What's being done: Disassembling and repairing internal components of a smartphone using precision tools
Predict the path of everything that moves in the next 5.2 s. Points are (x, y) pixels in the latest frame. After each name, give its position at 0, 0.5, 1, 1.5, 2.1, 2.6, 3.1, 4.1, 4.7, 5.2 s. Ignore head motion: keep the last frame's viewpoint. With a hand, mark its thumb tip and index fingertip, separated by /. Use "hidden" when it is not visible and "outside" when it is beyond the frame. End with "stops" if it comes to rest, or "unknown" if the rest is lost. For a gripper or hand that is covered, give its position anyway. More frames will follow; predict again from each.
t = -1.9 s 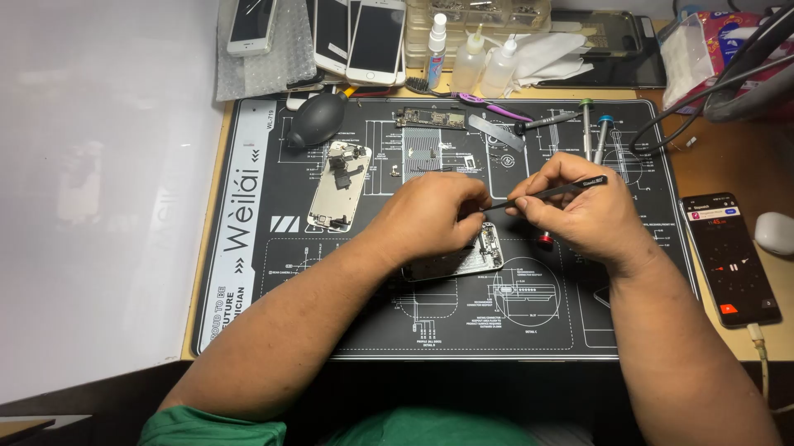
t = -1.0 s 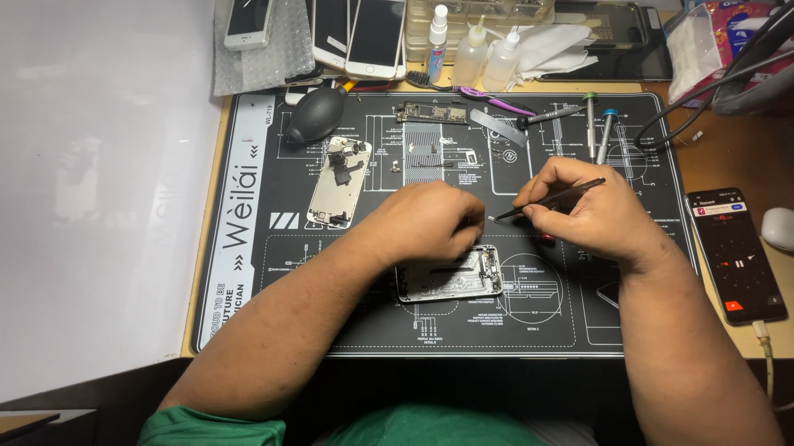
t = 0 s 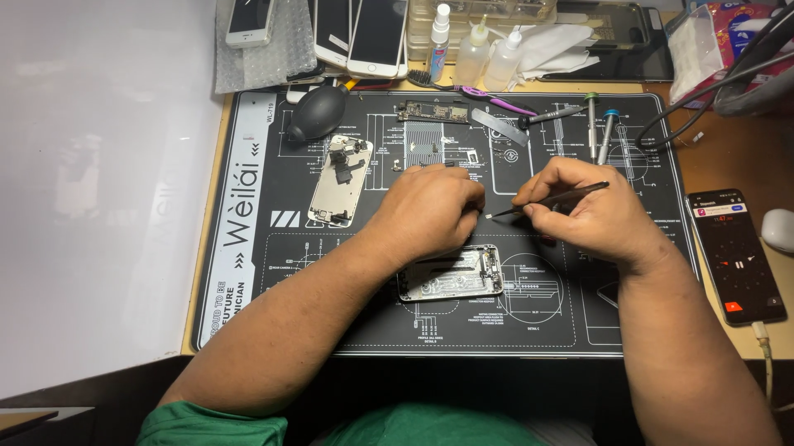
dark metal tweezers: (550, 199) (547, 201) (559, 189) (568, 181) (569, 188) (572, 187) (566, 185) stops
left hand: (474, 213)/(476, 203) (472, 210)/(471, 209) (489, 172)/(491, 158) (484, 162)/(492, 151) (490, 171)/(502, 163) (487, 169)/(498, 155) (484, 172)/(494, 150) (489, 174)/(494, 149) (484, 181)/(496, 159) (476, 182)/(494, 158)
right hand: (525, 214)/(533, 206) (525, 213)/(534, 206) (528, 194)/(543, 187) (542, 185)/(561, 180) (537, 195)/(555, 187) (540, 192)/(556, 183) (537, 191)/(553, 184) (539, 186)/(556, 179) (537, 189)/(553, 182) (534, 189)/(551, 183)

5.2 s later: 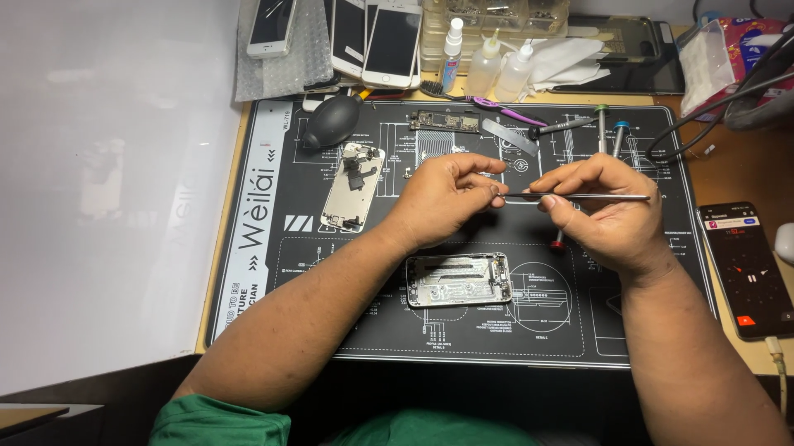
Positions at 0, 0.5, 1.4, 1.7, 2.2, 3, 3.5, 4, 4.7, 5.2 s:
silver phone rear housing: (458, 280) (458, 280) (485, 286) (476, 283) (474, 282) (471, 280) (480, 283) (503, 285) (493, 290) (499, 287)
dark metal tweezers: (576, 196) (585, 193) (578, 235) (564, 248) (559, 254) (561, 257) (559, 259) (564, 262) (564, 263) (572, 261)
left hand: (487, 193)/(504, 169) (475, 170)/(469, 172) (513, 309)/(501, 265) (505, 307)/(495, 269) (504, 304)/(489, 266) (502, 304)/(487, 268) (498, 303)/(487, 271) (474, 274)/(479, 274) (483, 248)/(483, 258) (488, 250)/(486, 255)
right hand: (544, 200)/(561, 196) (556, 197)/(574, 192) (550, 238)/(562, 233) (537, 255)/(550, 248) (536, 260)/(551, 257) (535, 262)/(552, 259) (533, 266)/(549, 263) (534, 269)/(548, 264) (529, 269)/(541, 263) (538, 265)/(551, 261)

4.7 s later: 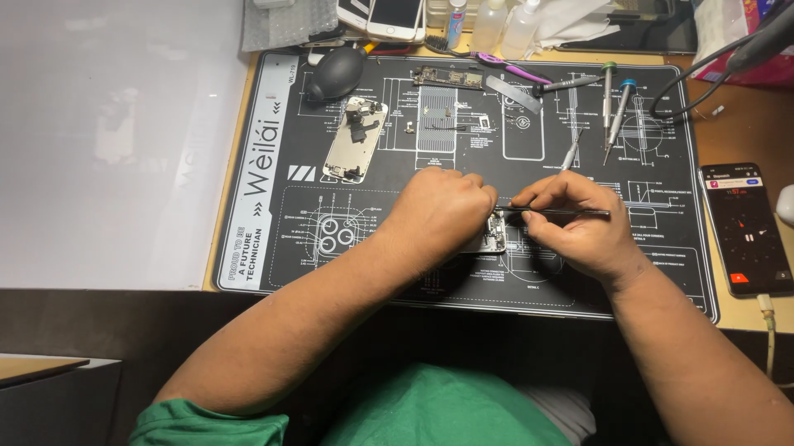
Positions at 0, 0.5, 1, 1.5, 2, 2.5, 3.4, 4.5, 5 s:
silver phone rear housing: (484, 238) (495, 234) (492, 233) (482, 230) (478, 234) (496, 231) (516, 219) (502, 221) (501, 223)
left hand: (476, 198)/(476, 207) (480, 200)/(479, 205) (475, 205)/(471, 211) (478, 207)/(470, 205) (477, 207)/(470, 206) (485, 208)/(475, 202) stops

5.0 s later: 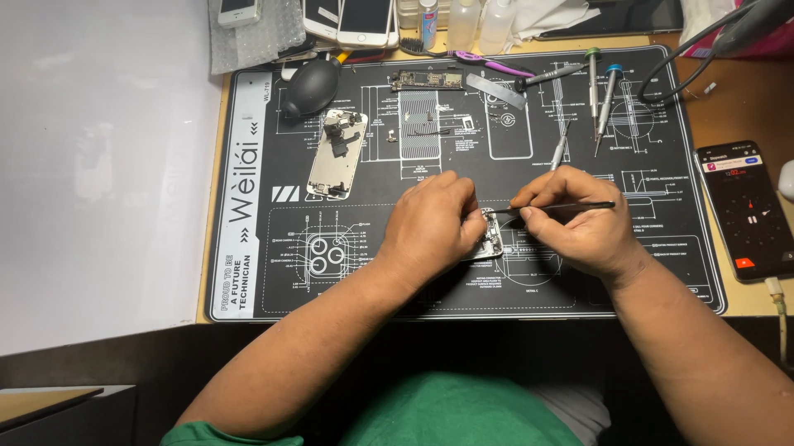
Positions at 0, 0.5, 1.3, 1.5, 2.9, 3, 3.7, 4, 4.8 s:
silver phone rear housing: (485, 242) (469, 217) (397, 231) stops
dark metal tweezers: (553, 208) (608, 161) (560, 145) hidden (591, 162) stops
red-capped silver screwdriver: (558, 151) (558, 151) (558, 151) (513, 184) (473, 274) (468, 272) (476, 271) (483, 273) (500, 254)
left hand: (478, 213)/(464, 213) (464, 185)/(451, 186) (409, 158)/(419, 148) (415, 163)/(422, 153) (467, 187)/(472, 196) (468, 188)/(472, 196) (472, 193)/(476, 204) (472, 195)/(476, 206) (428, 158)/(431, 156)
right hand: (521, 210)/(536, 213) (581, 150)/(582, 148) (536, 155)/(569, 139) (545, 160)/(554, 143) (494, 271)/(490, 238) (493, 267)/(487, 235) (498, 272)/(492, 240) (501, 272)/(500, 241) (517, 262)/(528, 254)

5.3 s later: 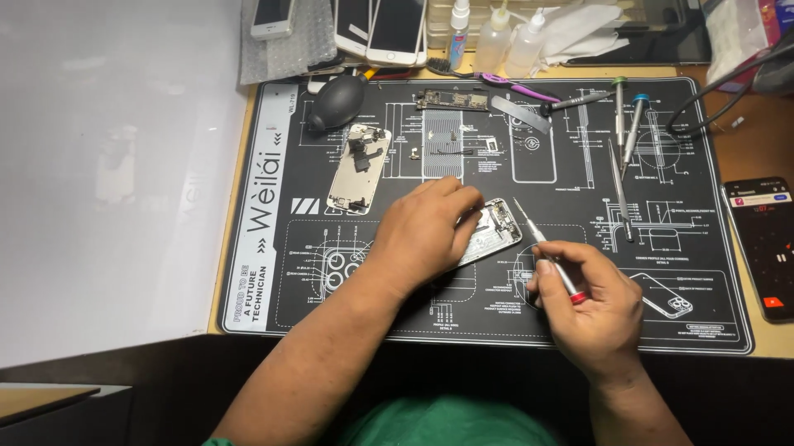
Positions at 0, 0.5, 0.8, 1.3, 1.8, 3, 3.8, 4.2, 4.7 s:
silver phone rear housing: (484, 234) (496, 231) (507, 232) (513, 229) (514, 230) (499, 236) (491, 241) stops
red-capped silver screwdriver: (548, 251) (532, 253) (535, 256) (535, 253) (537, 254) (518, 235) (533, 238) stops
left hand: (477, 215)/(473, 209) (471, 223)/(485, 205) (474, 227)/(488, 209) (472, 228)/(487, 208) (476, 230)/(487, 210) (480, 209)/(478, 207) (485, 202)/(492, 194) stops
right hand: (545, 262)/(538, 251) (537, 263)/(532, 242) (535, 258)/(530, 243) (537, 255)/(531, 241) (537, 255)/(533, 240) (532, 248)/(526, 236) (527, 235)/(535, 236) (525, 236)/(533, 234) (527, 228)/(531, 232)

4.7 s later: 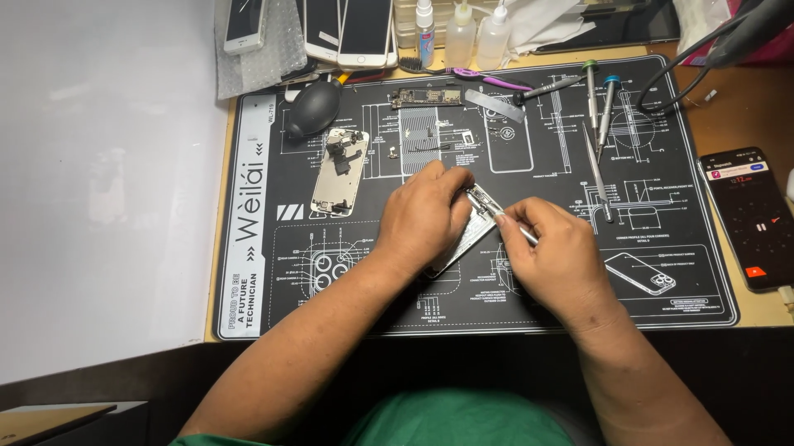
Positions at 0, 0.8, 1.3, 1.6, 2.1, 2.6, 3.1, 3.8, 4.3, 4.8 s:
silver phone rear housing: (466, 232) (465, 232) (450, 234) stops
red-capped silver screwdriver: (511, 223) (515, 230) (499, 192) (491, 191) (495, 198) stops
left hand: (462, 196)/(470, 186) (456, 199)/(459, 160) (424, 176)/(432, 169) (423, 176)/(433, 169) (439, 190)/(442, 177) stops
right hand: (503, 216)/(508, 220) (505, 229)/(510, 222) (494, 197)/(492, 186) (494, 197)/(491, 185) (499, 195)/(493, 190) (494, 196)/(490, 194) (496, 200)/(492, 197) stops

